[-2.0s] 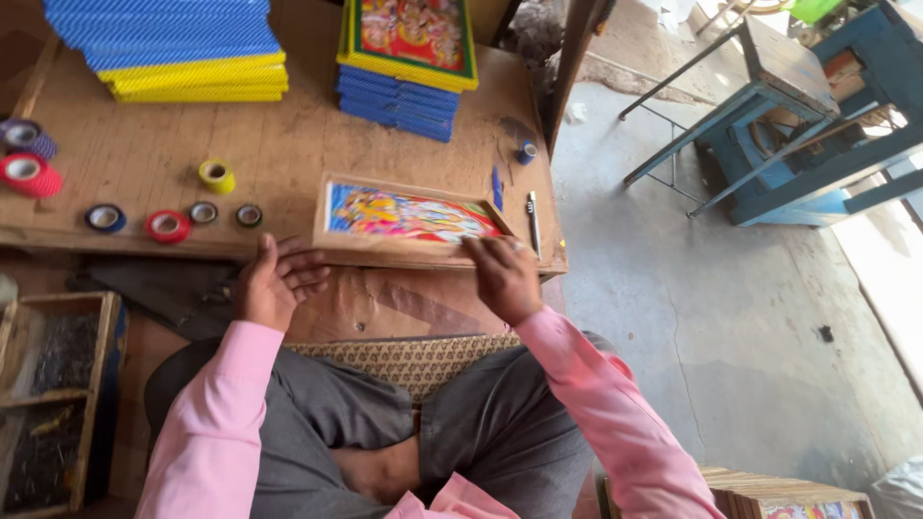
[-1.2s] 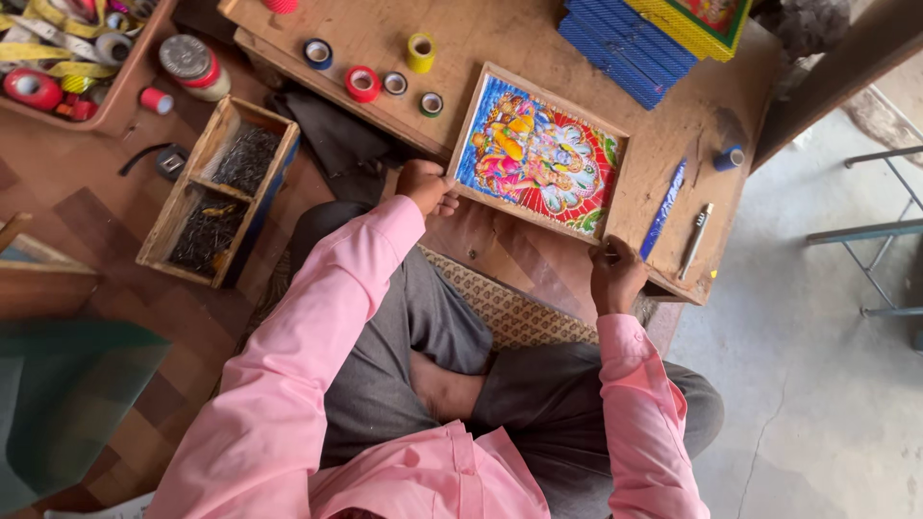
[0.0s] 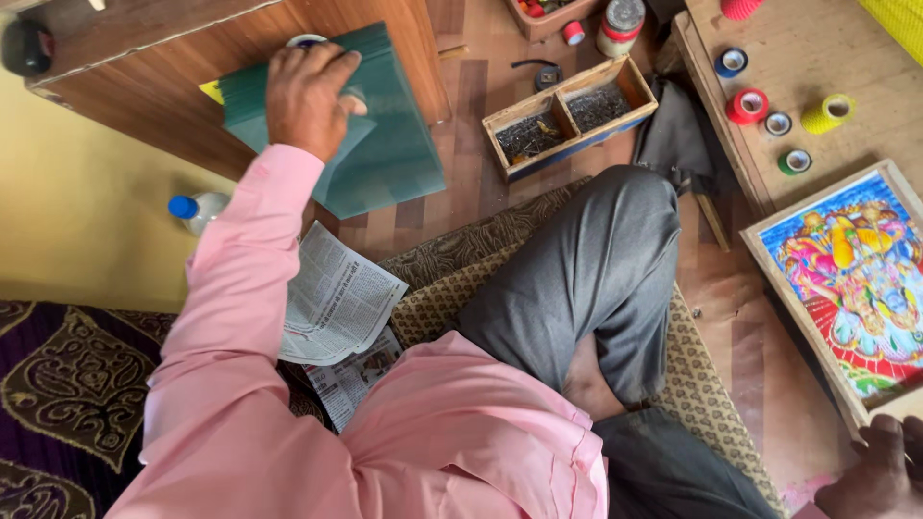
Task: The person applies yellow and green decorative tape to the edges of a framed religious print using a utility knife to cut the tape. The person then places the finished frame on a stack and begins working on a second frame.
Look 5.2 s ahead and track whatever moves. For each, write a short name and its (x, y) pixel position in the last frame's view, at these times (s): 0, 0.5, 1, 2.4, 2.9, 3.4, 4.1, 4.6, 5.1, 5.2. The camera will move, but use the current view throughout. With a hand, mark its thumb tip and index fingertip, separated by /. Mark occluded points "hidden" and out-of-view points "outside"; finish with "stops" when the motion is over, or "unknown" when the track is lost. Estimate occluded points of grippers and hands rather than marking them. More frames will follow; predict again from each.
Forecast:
wooden-framed religious print: (854, 288) (857, 298) (887, 291) (869, 286) (874, 286) (887, 296) (854, 293) (880, 293) (850, 303) (852, 301)
clear glass sheet: (339, 127) (578, 109) (912, 85) (869, 286) (874, 286) (887, 296) (854, 293) (880, 293) (850, 303) (852, 301)
left hand: (360, 104)/(352, 53) (342, 16)/outside outside (735, 266)/(774, 235) (744, 269)/(773, 237) (788, 246)/(876, 205) (769, 230)/(860, 204) (761, 227)/(858, 198) (758, 226)/(847, 198) (763, 228)/(861, 197)
right hand: (853, 434)/(896, 423) (870, 424)/(887, 414) (874, 404)/(879, 382) (816, 412)/(874, 417) (853, 419)/(881, 414) (817, 340)/(915, 347) outside (710, 249)/(806, 234) (886, 337)/outside (910, 353)/outside

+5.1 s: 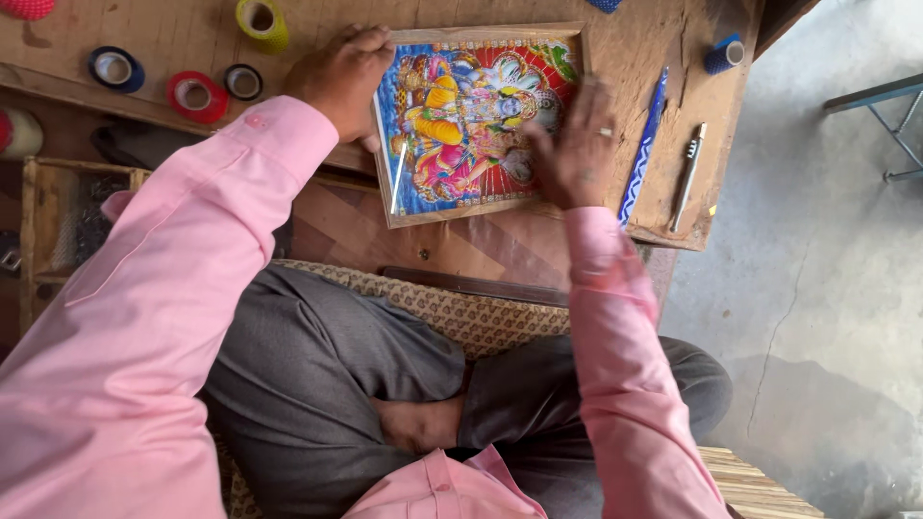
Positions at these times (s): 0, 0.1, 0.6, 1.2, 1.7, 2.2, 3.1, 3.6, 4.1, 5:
wooden-framed religious print: (483, 124) (481, 125) (484, 126) (481, 125) (476, 120) (470, 115) (469, 105) (471, 103) (467, 108) (492, 117)
clear glass sheet: (483, 124) (481, 125) (484, 126) (481, 126) (476, 122) (470, 119) (469, 109) (470, 107) hidden hidden
left hand: (368, 136)/(385, 47) (370, 142)/(388, 44) (374, 117)/(382, 43) (364, 134)/(378, 51) (361, 121)/(379, 22) (398, 229)/(391, 187) (380, 206)/(373, 172) (378, 202)/(372, 171) (390, 201)/(357, 158) (402, 148)/(391, 121)
right hand: (524, 125)/(593, 84) (545, 119)/(621, 86) (479, 89)/(536, 14) (336, 204)/(395, 117) (561, 198)/(617, 154) (569, 200)/(583, 171) (561, 202)/(576, 179) (557, 202)/(576, 181) (599, 215)/(640, 204) (622, 214)/(641, 182)

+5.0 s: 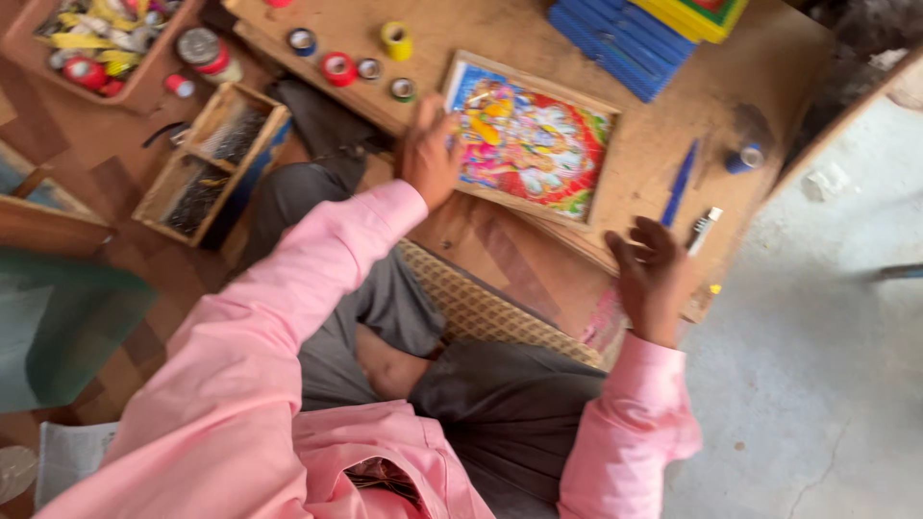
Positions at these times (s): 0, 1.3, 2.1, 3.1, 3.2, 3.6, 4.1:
wooden-framed religious print: (528, 140) (502, 143) stops
yellow dotted tape roll: (395, 39) (392, 38) (483, 262) (371, 193) (368, 189) (368, 184) (373, 182)
left hand: (457, 142)/(455, 118) (406, 76)/(396, 46) (470, 279)/(478, 264) (396, 209)/(380, 197) (391, 203)/(360, 197) (391, 194)/(380, 175) (399, 191)/(390, 186)
right hand: (611, 237)/(637, 222) (589, 250)/(611, 241) (508, 275)/(499, 255) (587, 255)/(587, 260) (588, 257)/(589, 263) (584, 256)/(585, 256) (585, 252)/(583, 257)

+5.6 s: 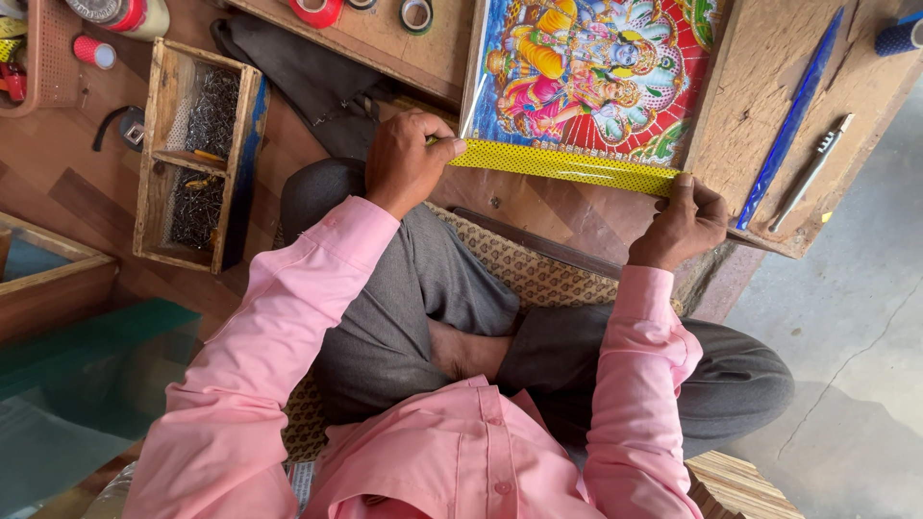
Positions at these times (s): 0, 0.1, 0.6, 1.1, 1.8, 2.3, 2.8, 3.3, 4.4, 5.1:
wooden-framed religious print: (591, 72) (590, 69) (596, 67) (593, 67) (592, 63) (585, 67) (589, 64) (588, 64) (666, 162) (605, 199)
yellow dotted tape roll: (436, 146) (436, 145) (437, 150) (439, 148) (452, 146) hidden hidden hidden (629, 323) (763, 230)
left hand: (461, 142)/(447, 143) (460, 145)/(449, 143) (467, 138)/(460, 133) (467, 135)/(462, 133) (464, 131)/(438, 91) (507, 157)/(506, 92) (552, 159)/(510, 85) (502, 158)/(507, 82) (556, 182)/(509, 62) (521, 174)/(513, 157)
right hand: (687, 175)/(683, 186) (691, 172)/(685, 186) (693, 168)/(698, 169) (451, 193)/(485, 131) (636, 156)/(670, 145) (634, 172)/(675, 135) (607, 169)/(679, 131) (660, 174)/(676, 132) (656, 235)/(666, 211) (628, 214)/(629, 179)

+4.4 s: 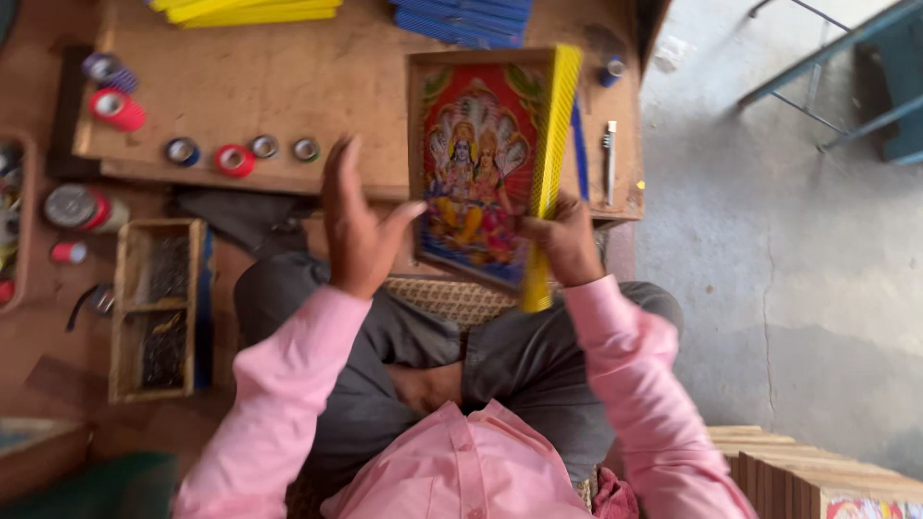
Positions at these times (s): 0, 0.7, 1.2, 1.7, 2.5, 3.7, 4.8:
wooden-framed religious print: (487, 170) (475, 212) (468, 216) (467, 216) (481, 216) (466, 222) (473, 218)
yellow dotted tape roll: (535, 297) (579, 194) (577, 200) (571, 192) (580, 195) (588, 217) hidden
left hand: (421, 202)/(351, 134) (409, 220)/(402, 213) (399, 202)/(404, 211) (397, 196)/(405, 205) (463, 235)/(483, 205) (565, 220)/(568, 202) (395, 228)/(389, 210)
right hand: (519, 226)/(517, 208) (503, 227)/(493, 205) (488, 210)/(495, 204) (430, 224)/(428, 206) (614, 190)/(597, 193) (597, 217)/(598, 204) (582, 202)/(613, 191)

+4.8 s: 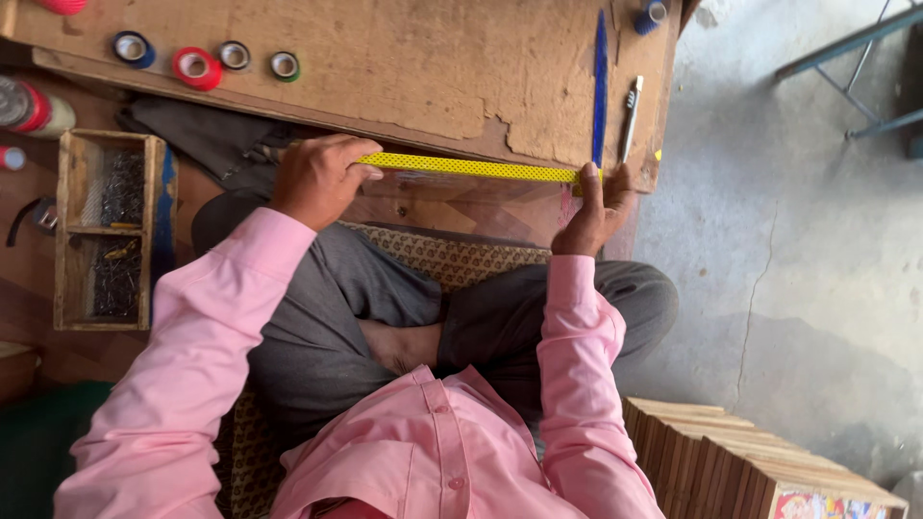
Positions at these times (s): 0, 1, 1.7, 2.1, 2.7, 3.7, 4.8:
wooden-framed religious print: (469, 170) (454, 101) (450, 90) (453, 91) (448, 105) stops
yellow dotted tape roll: hidden (507, 221) (497, 206) (483, 211) (337, 174) (347, 168) (348, 171)
left hand: (380, 172)/(375, 150) (395, 154)/(397, 156) (490, 237)/(483, 221) (481, 235)/(480, 223) (371, 180)/(340, 172) (370, 166)/(362, 165) (367, 163)/(362, 164)
right hand: (591, 167)/(627, 158) (529, 150)/(510, 157) (512, 158)/(498, 163) (511, 156)/(501, 159) (516, 157)/(505, 164) (512, 189)/(517, 184) (512, 185)/(520, 178)

